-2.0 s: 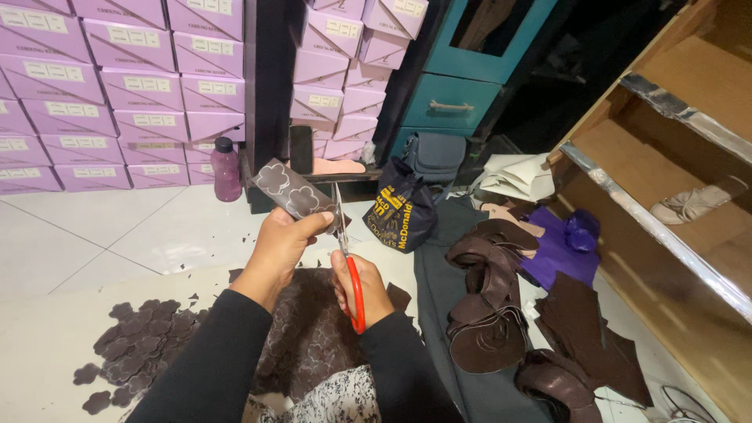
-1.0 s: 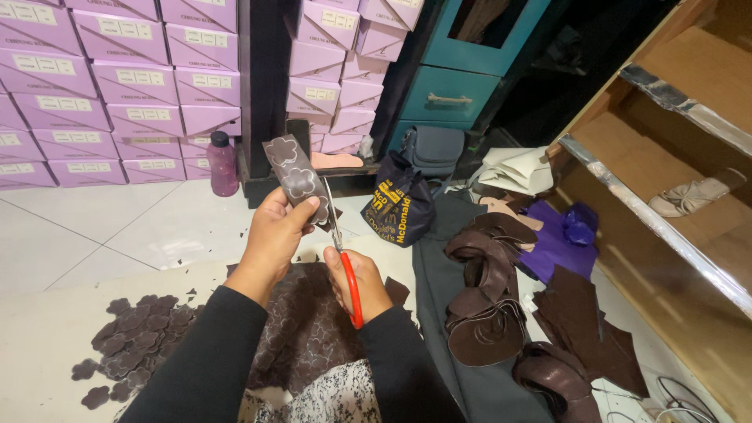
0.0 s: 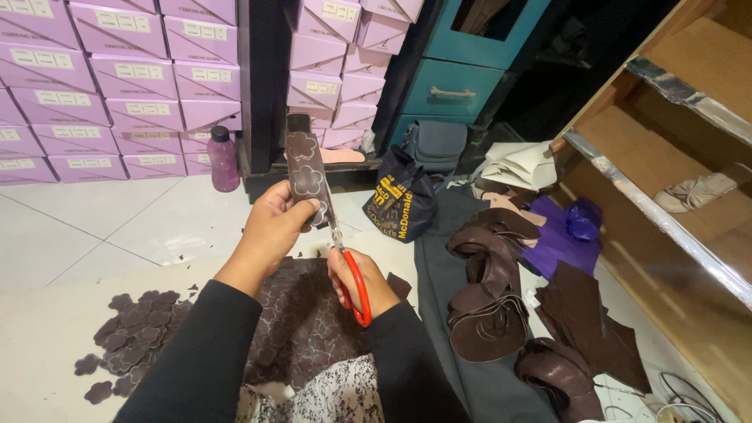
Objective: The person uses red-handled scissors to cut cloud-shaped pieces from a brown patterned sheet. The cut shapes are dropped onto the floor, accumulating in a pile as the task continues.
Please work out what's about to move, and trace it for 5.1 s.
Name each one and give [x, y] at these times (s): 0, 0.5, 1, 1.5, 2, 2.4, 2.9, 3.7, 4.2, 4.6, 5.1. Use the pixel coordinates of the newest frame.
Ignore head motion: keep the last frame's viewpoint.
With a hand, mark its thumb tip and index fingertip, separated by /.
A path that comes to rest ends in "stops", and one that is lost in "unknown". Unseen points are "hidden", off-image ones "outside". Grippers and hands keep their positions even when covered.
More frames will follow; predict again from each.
brown patterned strip: [308, 175] [307, 174] [306, 175] [314, 167] [318, 171] [341, 173] [338, 179] [335, 188] [333, 184] [341, 192] [339, 191]
left hand: [316, 202]/[317, 193] [315, 203]/[316, 194] [314, 202]/[316, 193] [315, 199]/[315, 193] [316, 198]/[313, 193] [325, 202]/[330, 206] [327, 203]/[331, 206] [318, 207]/[324, 210] [319, 203]/[327, 207] stops

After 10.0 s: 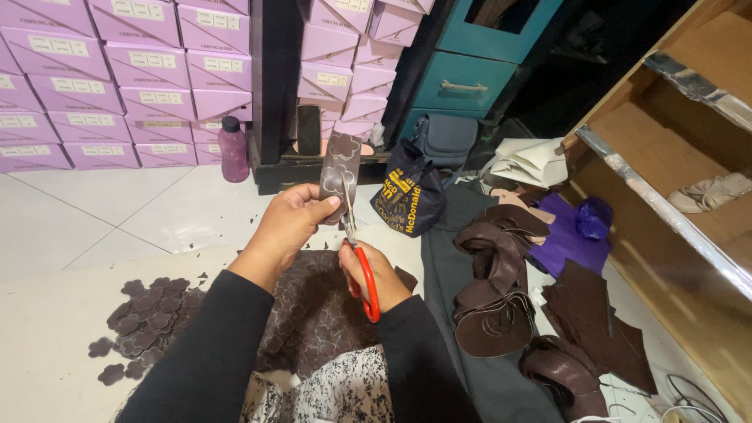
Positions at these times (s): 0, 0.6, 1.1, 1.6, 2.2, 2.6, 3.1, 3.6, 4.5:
brown patterned strip: [340, 175] [337, 167] [337, 173] [356, 163] [357, 176] [358, 177] [361, 175] [362, 184] [370, 190]

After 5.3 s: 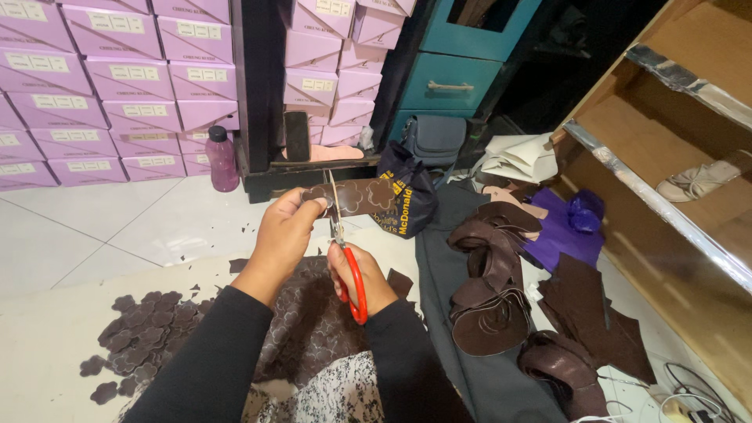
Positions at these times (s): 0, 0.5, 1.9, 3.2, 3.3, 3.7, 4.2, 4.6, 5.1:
brown patterned strip: [354, 197] [350, 195] [353, 203] [349, 210] [350, 210] [352, 216] [360, 202] [357, 221] [350, 230]

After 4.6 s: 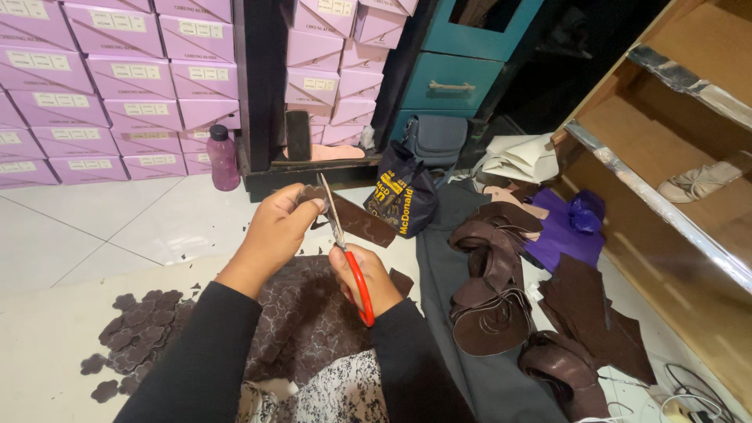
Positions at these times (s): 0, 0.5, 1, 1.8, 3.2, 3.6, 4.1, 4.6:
brown patterned strip: [358, 220] [352, 229] [360, 225] [356, 229] [360, 228] [357, 218] [358, 214] [347, 204]
brown cloud-shaped cutout: [311, 199] [307, 201] [319, 193] [316, 194] [317, 212] [322, 217] [323, 213] [324, 209]

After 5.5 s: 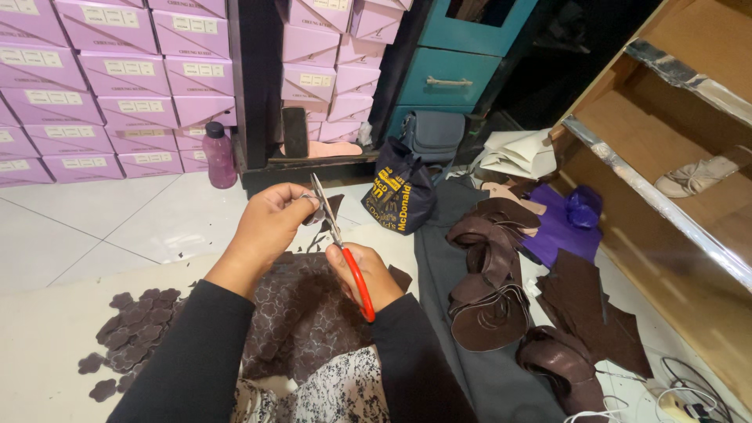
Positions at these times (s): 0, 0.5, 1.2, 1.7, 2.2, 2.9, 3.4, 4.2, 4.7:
red-handled scissors: [343, 248] [345, 243] [341, 248] [346, 242] [344, 244] [340, 246] [338, 246] [393, 233] [392, 234]
brown patterned strip: [333, 207] [343, 206] [328, 213] [362, 224] [361, 226] [357, 229] [358, 227] [336, 231] [349, 232]
brown cloud-shaped cutout: [311, 207] [313, 197] [307, 203] [326, 195] [320, 195] [321, 200] [321, 199] [314, 190] [295, 185]
left hand: [314, 202]/[318, 203] [318, 200]/[321, 200] [311, 204]/[311, 207] [336, 213]/[339, 203] [323, 195]/[330, 202] [326, 197]/[320, 196] [324, 196]/[318, 196] [319, 192]/[316, 196] [287, 193]/[302, 188]
right hand: [332, 247]/[342, 274] [331, 242]/[338, 268] [330, 245]/[339, 275] [337, 237]/[331, 263] [334, 238]/[330, 265] [335, 239]/[328, 266] [332, 241]/[319, 266] [362, 231]/[375, 236] [360, 241]/[374, 238]

